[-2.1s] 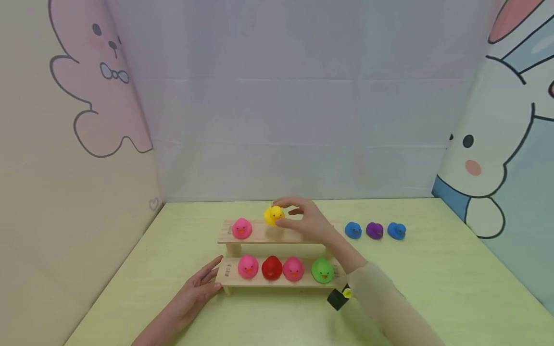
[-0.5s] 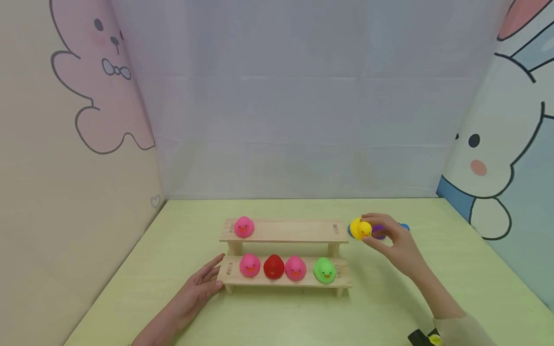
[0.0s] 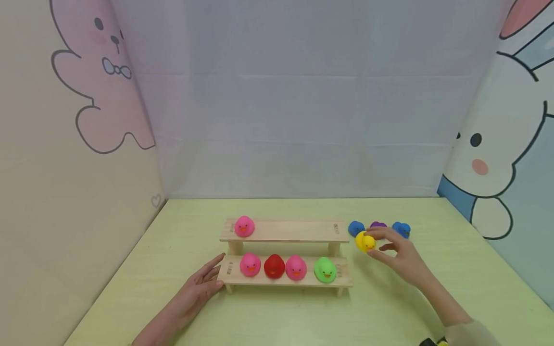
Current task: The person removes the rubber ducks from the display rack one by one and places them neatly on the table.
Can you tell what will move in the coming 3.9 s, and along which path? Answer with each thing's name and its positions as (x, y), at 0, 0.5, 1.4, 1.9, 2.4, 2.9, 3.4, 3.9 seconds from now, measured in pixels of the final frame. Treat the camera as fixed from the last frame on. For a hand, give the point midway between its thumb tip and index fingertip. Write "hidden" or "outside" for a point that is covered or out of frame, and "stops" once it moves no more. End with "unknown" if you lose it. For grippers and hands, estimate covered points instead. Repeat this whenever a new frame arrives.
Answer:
yellow rubber duck: (365, 242) (365, 252) (364, 257) stops
right hand: (366, 242) (365, 252) (364, 256) (364, 257) (364, 256) (365, 255) (367, 246) (354, 222)

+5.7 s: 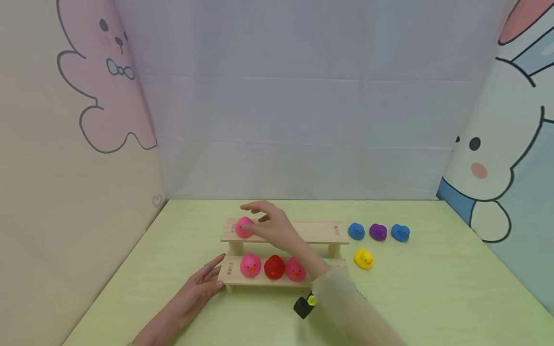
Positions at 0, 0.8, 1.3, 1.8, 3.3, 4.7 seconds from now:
pink rubber duck: (244, 228) (244, 227) (244, 228) (243, 229) (282, 218) (379, 235)

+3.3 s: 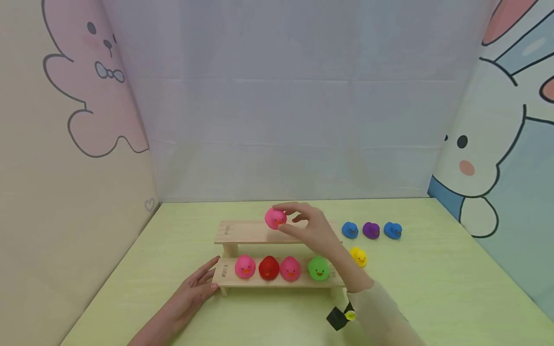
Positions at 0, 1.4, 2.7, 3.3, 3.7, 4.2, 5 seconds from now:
pink rubber duck: (275, 218) (372, 233) (380, 256) stops
right hand: (275, 217) (373, 234) (379, 256) (381, 255) (382, 254) (382, 254) (379, 245)

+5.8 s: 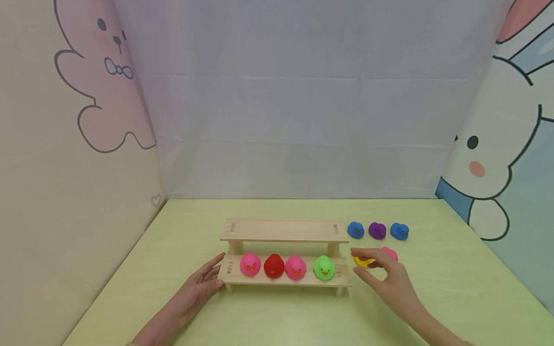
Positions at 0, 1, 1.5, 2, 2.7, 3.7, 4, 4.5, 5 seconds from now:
green rubber duck: (325, 268) (321, 268) (324, 270) (341, 257) (380, 234) (410, 232) (413, 236) (414, 249) (413, 253)
right hand: (352, 259) (318, 268) (322, 269) (340, 258) (383, 238) (412, 232) (413, 235) (414, 245) (413, 251)

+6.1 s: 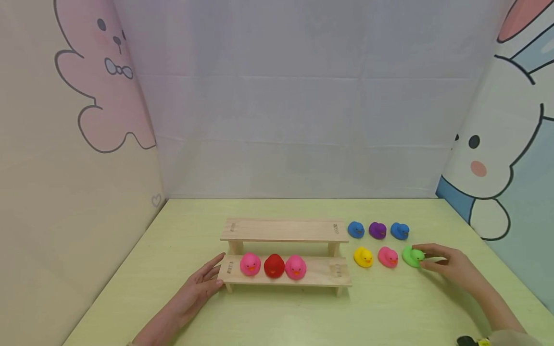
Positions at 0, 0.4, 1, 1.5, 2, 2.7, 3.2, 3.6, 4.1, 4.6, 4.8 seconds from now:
right hand: (414, 254) (414, 255) (414, 254) (415, 252) (413, 247) (394, 243) (364, 250) (348, 249) (327, 256) (301, 263) (296, 264)

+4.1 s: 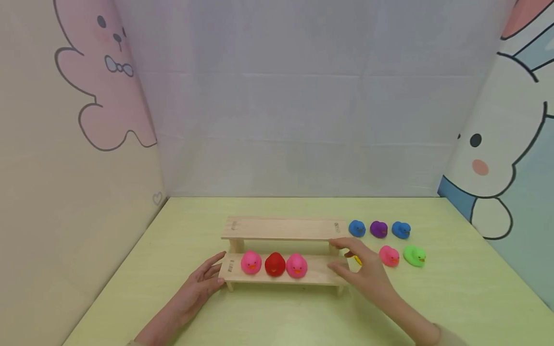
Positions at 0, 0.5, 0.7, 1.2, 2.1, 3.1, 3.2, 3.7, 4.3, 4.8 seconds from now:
pink rubber duck: (296, 265) (296, 265) (296, 266) (296, 266) hidden (307, 272) (311, 271) (333, 269) (357, 272) (368, 277)
right hand: (328, 254) (302, 262) (297, 263) (293, 264) unknown

